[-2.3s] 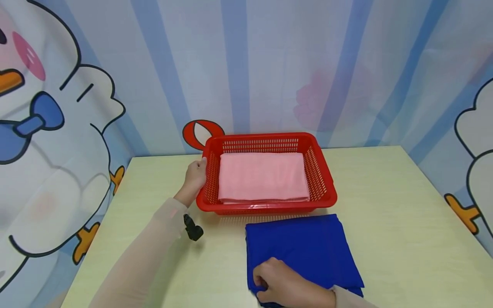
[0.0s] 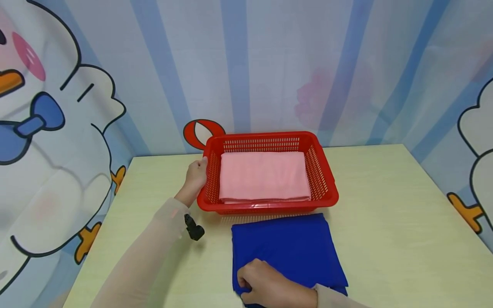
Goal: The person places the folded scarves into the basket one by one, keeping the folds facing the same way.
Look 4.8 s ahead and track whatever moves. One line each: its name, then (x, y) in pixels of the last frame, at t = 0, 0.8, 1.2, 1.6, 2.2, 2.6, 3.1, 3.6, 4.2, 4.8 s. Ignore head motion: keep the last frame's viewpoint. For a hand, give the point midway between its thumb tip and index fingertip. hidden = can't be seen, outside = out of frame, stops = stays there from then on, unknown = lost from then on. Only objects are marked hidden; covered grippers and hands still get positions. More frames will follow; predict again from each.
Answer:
left hand: (211, 161) (210, 162) (209, 161) (204, 162) (200, 170) (199, 176) (202, 186) (208, 201) (211, 211) (225, 227)
right hand: (241, 286) (239, 288) (239, 285) (249, 272) (268, 259) (280, 252) (296, 246) (311, 247) (325, 240) (327, 233)

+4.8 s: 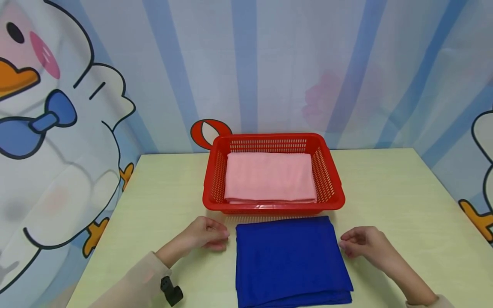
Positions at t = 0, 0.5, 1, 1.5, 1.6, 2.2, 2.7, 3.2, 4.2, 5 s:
left hand: (229, 226) (235, 234) (241, 239) stops
right hand: (332, 236) (330, 237) (327, 237) stops

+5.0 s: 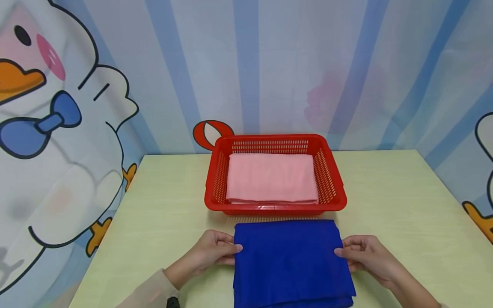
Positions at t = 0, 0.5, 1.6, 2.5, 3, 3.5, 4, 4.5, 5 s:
folded blue scarf: (292, 265) (291, 266) (292, 262) (289, 246) (287, 232) (285, 217) (285, 206) (284, 197) (283, 188)
left hand: (242, 239) (240, 239) (237, 232) (234, 216) (230, 205) (229, 192) (231, 180) (230, 172) (231, 166)
right hand: (327, 241) (328, 242) (331, 236) (333, 222) (330, 212) (328, 201) (325, 190) (325, 181) (322, 173)

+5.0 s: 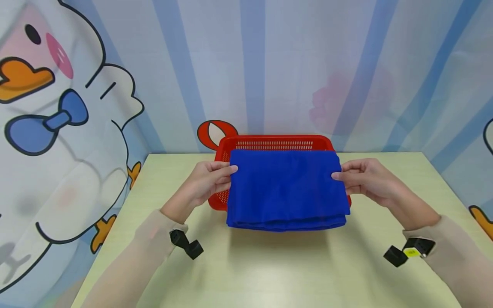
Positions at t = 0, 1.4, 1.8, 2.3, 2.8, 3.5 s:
folded blue scarf: (287, 189) (285, 170) (283, 167) (281, 167) (280, 167) (279, 171)
left hand: (235, 166) (238, 151) (238, 149) (238, 148) (239, 149) (241, 153)
right hand: (327, 174) (320, 155) (317, 153) (315, 152) (313, 154) (310, 158)

